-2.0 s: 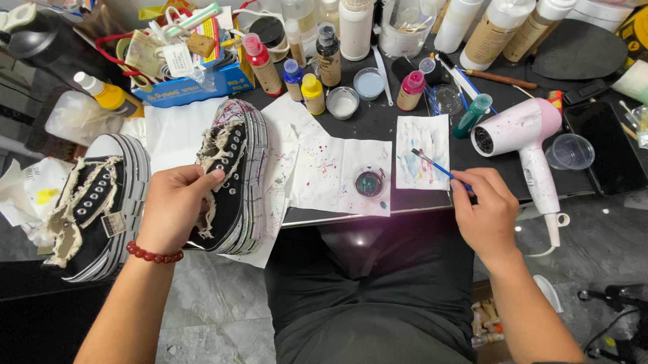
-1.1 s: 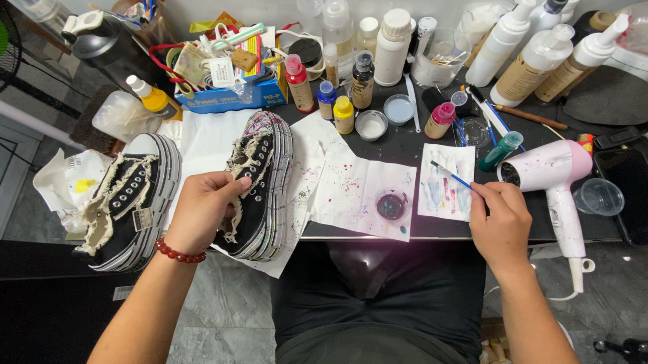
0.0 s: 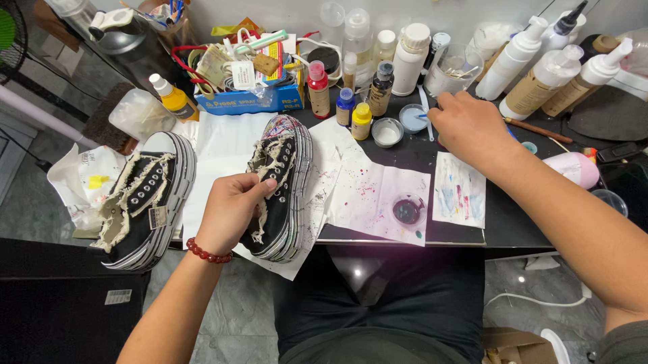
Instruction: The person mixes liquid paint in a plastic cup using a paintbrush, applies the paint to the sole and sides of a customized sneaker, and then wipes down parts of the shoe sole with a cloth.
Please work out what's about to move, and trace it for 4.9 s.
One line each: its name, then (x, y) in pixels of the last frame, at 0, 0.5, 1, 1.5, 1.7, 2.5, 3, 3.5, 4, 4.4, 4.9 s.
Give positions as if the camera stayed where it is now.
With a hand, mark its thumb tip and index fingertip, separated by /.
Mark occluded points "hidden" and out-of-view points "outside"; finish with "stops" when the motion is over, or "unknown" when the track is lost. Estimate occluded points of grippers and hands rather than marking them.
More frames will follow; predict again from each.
blue-handled paintbrush: (433, 116) (438, 125) (445, 148) (445, 148) (442, 146) (449, 119) (454, 120) (447, 127) stops
paint-splattered black sneaker: (278, 187) (281, 187) (281, 185) (284, 186) (283, 186) (286, 189) (285, 190) (287, 191) (290, 195) stops
left hand: (272, 183)/(263, 204) (277, 182)/(268, 202) (278, 182)/(270, 201) (279, 182)/(273, 202) (281, 183)/(275, 202) (287, 187)/(277, 206) (287, 189)/(275, 209) (288, 188)/(278, 209) (299, 195)/(283, 214) (303, 195)/(292, 203) (377, 287)/(369, 268)
right hand: (443, 134)/(441, 122) (444, 142)/(438, 134) (536, 120)/(522, 86) (485, 151)/(481, 137) (457, 165)/(463, 160) (472, 124)/(476, 119) (473, 119)/(476, 111) (510, 51)/(470, 82) (530, 130)/(467, 149) (465, 166)/(444, 161) (431, 167)/(425, 152)

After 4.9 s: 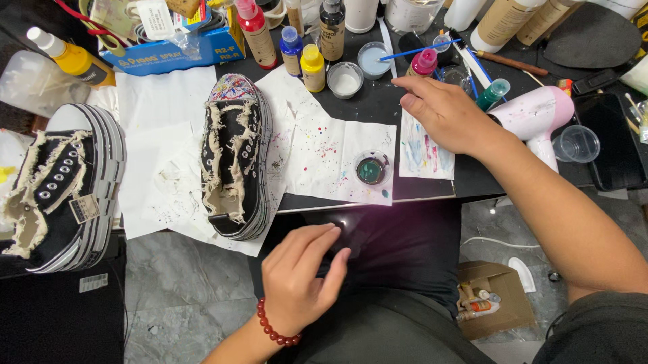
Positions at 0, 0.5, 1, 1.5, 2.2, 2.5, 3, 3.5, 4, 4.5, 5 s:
left hand: (344, 247)/(333, 229) (351, 271)/(345, 254) (342, 273)/(338, 257) (344, 284)/(341, 269) (350, 281)/(349, 267) (350, 280)/(349, 266) (350, 282)/(350, 265) (353, 285)/(352, 271) (230, 255)/(223, 246) outside outside
right hand: (403, 99)/(396, 79) (419, 97)/(414, 48) (563, 94)/(482, 76) (475, 165)/(465, 140) (453, 177)/(425, 153) (460, 174)/(485, 114) (475, 176)/(523, 106) (429, 182)/(413, 154) (418, 184)/(441, 157) (338, 236)/(335, 212) (333, 267)/(327, 239)

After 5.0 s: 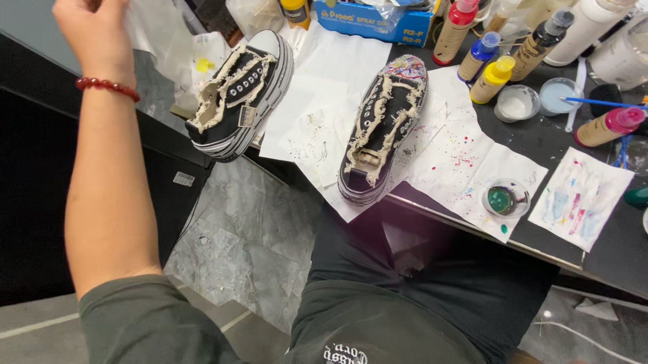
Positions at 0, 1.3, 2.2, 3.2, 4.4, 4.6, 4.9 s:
paint-splattered black sneaker: (385, 129) (385, 129) (385, 129) (356, 143) (380, 219) (377, 228) (375, 234)
white tissue cloth: (157, 35) (417, 285) (426, 284) (438, 293) (455, 305) (452, 284) (454, 279)
left hand: outside/(118, 6) (403, 281)/(409, 267) (408, 282)/(411, 265) (329, 138)/(334, 140) (412, 269)/(408, 255) (422, 274)/(425, 264) (427, 287)/(438, 267)
right hand: (451, 269)/(457, 241) (422, 347)/(415, 291) (438, 295)/(442, 281) (452, 286)/(453, 265) (461, 300)/(487, 291) (454, 281)/(473, 273) (449, 274)/(471, 267)

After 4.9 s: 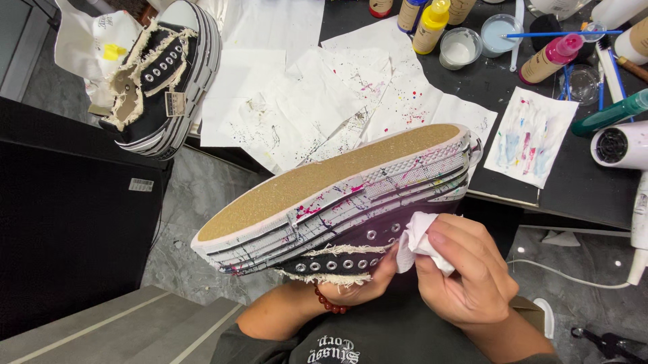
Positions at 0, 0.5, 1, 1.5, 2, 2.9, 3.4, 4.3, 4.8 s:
paint-splattered black sneaker: (339, 207) (331, 217) (318, 240) (337, 218) (325, 232) (335, 219) (350, 206) (335, 219) (336, 217)
white tissue cloth: (422, 243) (414, 241) (402, 263) (425, 265) (398, 271) (395, 257) (384, 252) (387, 237) (393, 240)
left hand: (397, 254)/(406, 232) (383, 253)/(388, 223) (374, 261)/(382, 241) (379, 268)/(389, 256) (374, 267)/(378, 245) (372, 285)/(369, 262) (338, 265)/(350, 226) (371, 253)/(379, 225) (371, 272)/(375, 231)
right hand: (416, 239)/(435, 230) (404, 244)/(418, 230) (396, 267)/(411, 264) (439, 261)/(448, 241) (401, 264)/(399, 248) (397, 263)/(392, 256) (387, 255)/(378, 260) (390, 248)/(388, 248) (401, 234)/(399, 226)

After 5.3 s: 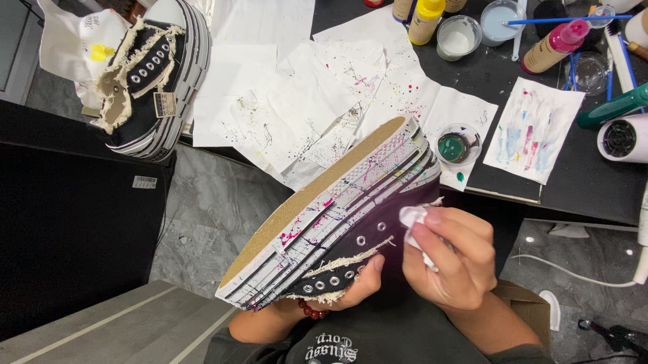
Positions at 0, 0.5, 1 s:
white tissue cloth: (415, 227) (376, 241) (394, 231)
left hand: (378, 274)/(383, 231) (371, 267)/(377, 234) (366, 269)/(377, 237)
right hand: (408, 226)/(413, 225) (394, 253)/(383, 246) (398, 232)/(398, 232)

